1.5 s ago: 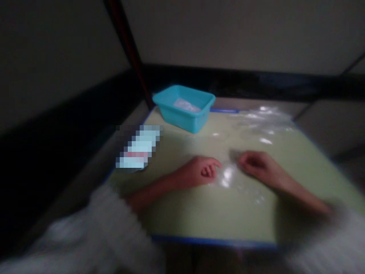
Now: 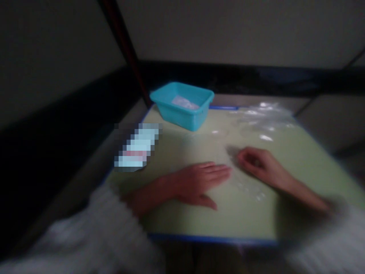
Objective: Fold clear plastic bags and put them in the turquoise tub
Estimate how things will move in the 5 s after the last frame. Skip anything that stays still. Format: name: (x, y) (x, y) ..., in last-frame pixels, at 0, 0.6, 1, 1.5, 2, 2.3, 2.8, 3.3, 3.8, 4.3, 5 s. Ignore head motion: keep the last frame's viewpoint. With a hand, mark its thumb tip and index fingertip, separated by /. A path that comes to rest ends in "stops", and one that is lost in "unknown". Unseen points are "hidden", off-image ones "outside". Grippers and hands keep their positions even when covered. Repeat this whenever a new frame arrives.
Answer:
left hand: (220, 212)/(233, 178) (217, 201)/(232, 169) (207, 173)/(216, 169) (220, 194)/(229, 180) (207, 162)/(211, 157) (203, 156)/(206, 153) (194, 149)/(198, 143) (195, 149)/(200, 141) (198, 152)/(203, 149) (210, 169)/(214, 154) (204, 177)/(209, 152)
right hand: (239, 162)/(239, 164) (249, 148)/(248, 151) (250, 150)/(240, 148) (247, 151)/(238, 148) (233, 144)/(228, 139) (228, 145)/(224, 138) (227, 147)/(223, 138) (233, 137)/(234, 135) (239, 150)/(229, 147) (227, 167)/(217, 148) (228, 178)/(220, 149)

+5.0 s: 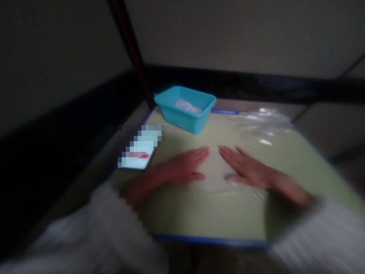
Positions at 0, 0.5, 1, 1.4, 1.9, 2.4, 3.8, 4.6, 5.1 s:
clear plastic bag: (221, 170) (221, 171) (222, 172) (225, 171) (225, 172) (224, 176) (222, 187) (222, 180) (221, 175)
left hand: (205, 179)/(210, 155) (192, 181)/(198, 154) (187, 168)/(197, 150) (199, 176)/(214, 176) (205, 181)/(212, 185) (214, 199)/(227, 201) (206, 156)/(212, 141) (201, 152)/(203, 139) (231, 231)/(247, 205)
right hand: (229, 181)/(221, 152) (230, 181)/(222, 152) (236, 171)/(226, 147) (251, 153)/(239, 153) (247, 153)/(237, 150) (237, 151)/(227, 144) (240, 148)/(230, 146) (243, 149)/(234, 142) (242, 150)/(234, 142)

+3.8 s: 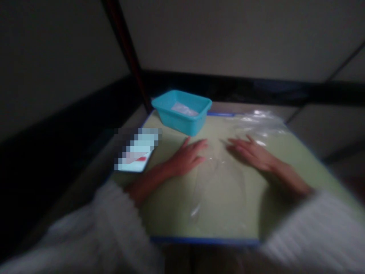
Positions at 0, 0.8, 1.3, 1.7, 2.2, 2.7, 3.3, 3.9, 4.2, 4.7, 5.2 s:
clear plastic bag: (219, 188) (219, 182) (218, 176) (218, 177) (218, 177) (217, 182) (218, 175) (219, 183) (219, 181) stops
left hand: (203, 158)/(209, 144) (198, 154)/(200, 141) (228, 231)/(244, 205) (229, 248)/(245, 210) (228, 249)/(245, 211) (231, 261)/(248, 222) (229, 228)/(244, 199) (202, 144)/(218, 154) (192, 134)/(212, 144) (200, 142)/(217, 156) (206, 149)/(218, 161)
right hand: (236, 150)/(226, 148) (238, 151)/(230, 144) (238, 151)/(231, 143) (238, 151)/(231, 144) (238, 150)/(231, 144) (219, 182)/(205, 163) (235, 165)/(219, 149) (233, 156)/(219, 145) (233, 206)/(227, 202) (231, 228)/(235, 229) (236, 230)/(235, 236)

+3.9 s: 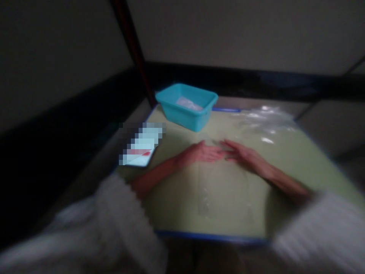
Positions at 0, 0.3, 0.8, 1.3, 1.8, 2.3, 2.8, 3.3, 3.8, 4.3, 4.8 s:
clear plastic bag: (224, 180) (223, 178) (221, 176) (221, 177) (220, 172) (224, 158) (226, 154) (224, 155) (224, 161) stops
left hand: (207, 139)/(223, 150) (197, 129)/(217, 140) (205, 137)/(221, 152) (211, 144)/(222, 157) (212, 157)/(224, 166) (216, 178)/(225, 169) (218, 154)/(224, 158) (214, 152)/(220, 157) (210, 153)/(219, 160) (213, 169)/(221, 159) (213, 173)/(224, 160)
right hand: (239, 152)/(224, 141) (238, 203)/(231, 198) (235, 225)/(239, 225) (241, 227)/(239, 233) (247, 206)/(247, 205) (245, 156)/(238, 153) (256, 159)/(245, 158) (242, 156)/(246, 164) (242, 157)/(247, 164) (240, 163)/(242, 156) (241, 160)/(242, 149)

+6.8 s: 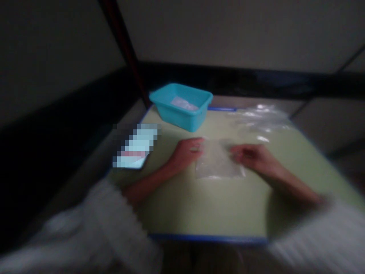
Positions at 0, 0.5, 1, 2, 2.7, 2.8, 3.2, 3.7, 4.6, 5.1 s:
left hand: (201, 154)/(204, 140) (202, 156)/(203, 139) (201, 157)/(201, 139) (203, 154)/(194, 133) (198, 147)/(193, 129) (196, 147)/(196, 131) (207, 161)/(208, 147) (212, 171)/(207, 145) (223, 208)/(236, 179) (227, 217)/(241, 183)

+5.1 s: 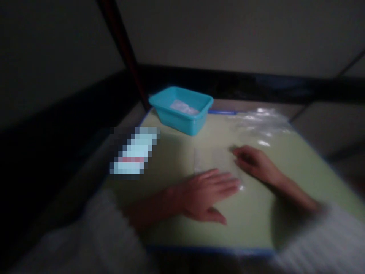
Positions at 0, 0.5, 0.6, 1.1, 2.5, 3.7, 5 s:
clear plastic bag: (217, 167) (219, 170) (218, 171) (218, 171) (217, 170) (226, 171) (216, 176)
left hand: (228, 226)/(242, 190) (214, 189)/(223, 166) (211, 184)/(218, 162) (205, 194)/(211, 160) (203, 204)/(200, 183) (208, 171)/(210, 181) (191, 156)/(187, 134)
right hand: (237, 161)/(234, 156) (237, 163)/(234, 157) (237, 169)/(231, 158) (238, 192)/(225, 158) (247, 189)/(242, 191) (251, 160)/(252, 164) (247, 190)/(246, 178)

